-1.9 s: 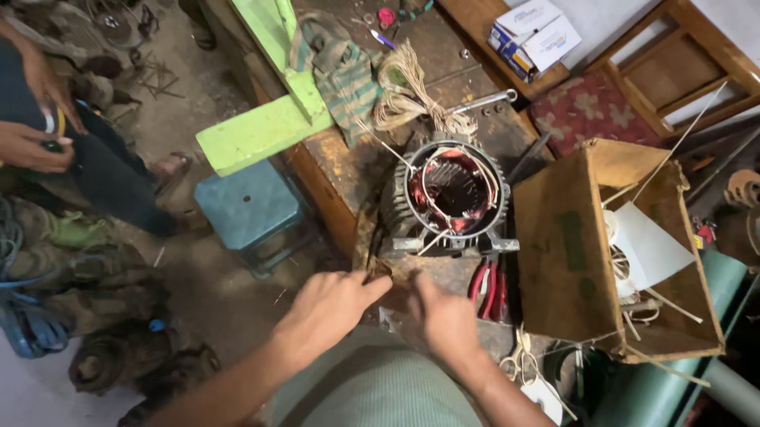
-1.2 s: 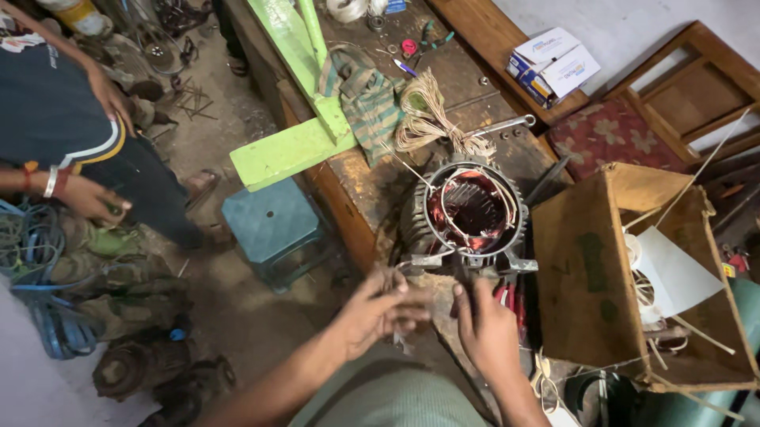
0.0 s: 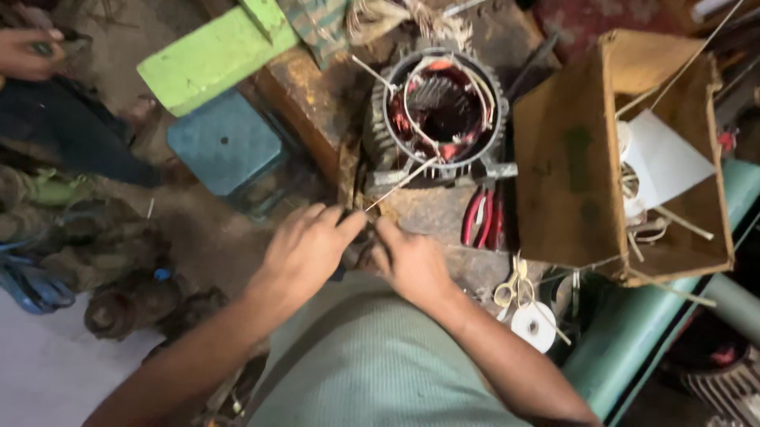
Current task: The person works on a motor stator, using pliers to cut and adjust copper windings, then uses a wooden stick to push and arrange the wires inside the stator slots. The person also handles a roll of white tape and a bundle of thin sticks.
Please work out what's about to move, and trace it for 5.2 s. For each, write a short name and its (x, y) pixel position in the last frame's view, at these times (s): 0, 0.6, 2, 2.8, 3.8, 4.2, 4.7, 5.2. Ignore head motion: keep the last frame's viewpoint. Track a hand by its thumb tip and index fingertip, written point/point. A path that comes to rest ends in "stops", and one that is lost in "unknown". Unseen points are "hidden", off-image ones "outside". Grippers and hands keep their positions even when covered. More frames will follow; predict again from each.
flat metal scraper blade: (373, 229) (416, 202) (387, 219) (411, 197) (377, 229) (404, 191) (484, 202) (478, 239)
white-sleeved copper lead wire: (393, 189) (416, 175) (406, 187) (410, 184) (403, 185) (409, 177) (422, 160) (424, 158)
left hand: (338, 234)/(351, 223) (358, 223)/(373, 211) (362, 238)/(363, 231) (358, 243)/(363, 232) (364, 236)/(363, 231) (356, 240)/(369, 216) (403, 203)/(409, 190) (385, 188)/(408, 160)
right hand: (384, 234)/(391, 216) (411, 211)/(422, 208) (394, 226)/(399, 212) (397, 219)/(406, 210) (381, 236)/(385, 214) (391, 219)/(400, 208) (472, 212)/(462, 216) (468, 250)/(460, 259)

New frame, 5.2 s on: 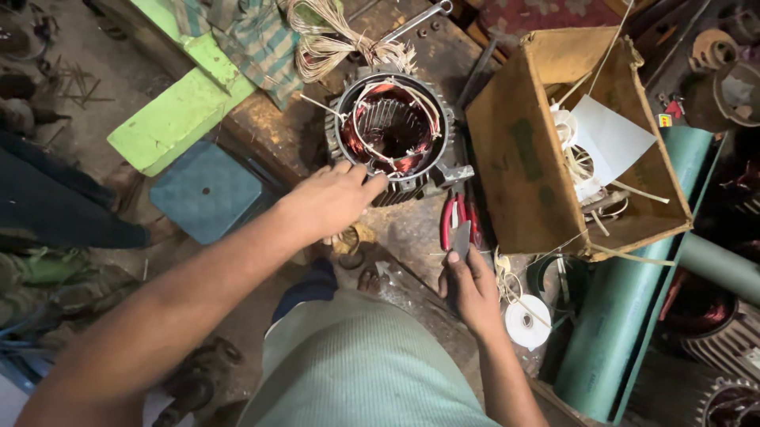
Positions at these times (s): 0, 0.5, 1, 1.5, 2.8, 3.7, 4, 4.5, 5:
flat metal scraper blade: (460, 242) (457, 239) (444, 215) (370, 229) (372, 231) (361, 233) (363, 237) (411, 195) (380, 212)
white-sleeved copper lead wire: (393, 174) (398, 182) (398, 189) (386, 195) (380, 198) (379, 194) (371, 199) (380, 189) (378, 196)
left hand: (361, 209)/(379, 178) (386, 225)/(387, 205) (393, 211)/(388, 199) (348, 244)/(351, 234) (326, 259)/(341, 240) (337, 252)/(344, 229) (330, 254)/(336, 236) (351, 257)/(358, 240) (325, 264)/(340, 242)
right hand: (452, 254)/(447, 264) (451, 251)/(447, 258) (440, 231)/(442, 235) (381, 240)/(390, 231) (374, 243)/(379, 226) (381, 235)/(387, 224) (374, 249)/(377, 229) (402, 225)/(410, 218) (373, 243)/(377, 229)

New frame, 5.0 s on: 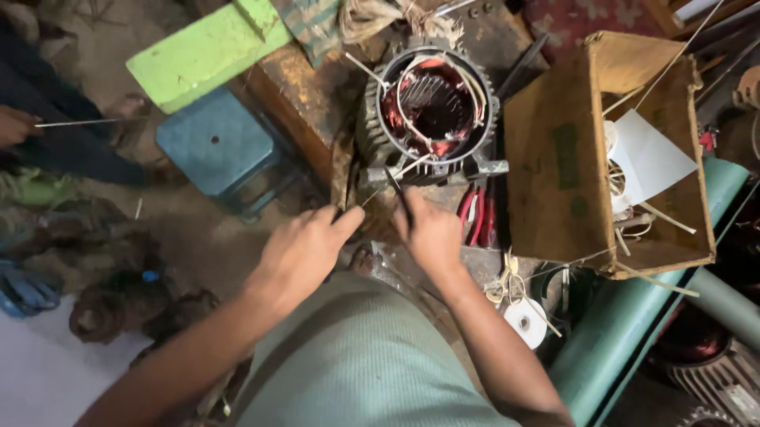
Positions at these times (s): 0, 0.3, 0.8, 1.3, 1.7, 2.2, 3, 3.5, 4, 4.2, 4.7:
flat metal scraper blade: (397, 192) (383, 214) (418, 191) (389, 208) (419, 181) (393, 211) (397, 189) (379, 213) (364, 226) (381, 210) (366, 210)
left hand: (334, 236)/(353, 216) (335, 233)/(345, 219) (352, 228)/(360, 217) (336, 239)/(348, 225) (358, 225)/(363, 221) (341, 244)/(354, 229) (337, 236)/(355, 220) (354, 238)/(357, 232) (329, 235)/(345, 220) (334, 240)/(345, 227) (339, 230)/(354, 214)
right hand: (384, 222)/(391, 209) (381, 221)/(390, 214) (400, 214)/(408, 203) (382, 223)/(392, 209) (403, 209)/(409, 199) (386, 225)/(393, 209) (387, 223)/(395, 207) (383, 227)/(388, 212) (374, 225)/(385, 211) (375, 225)/(386, 212) (383, 220)/(392, 211)

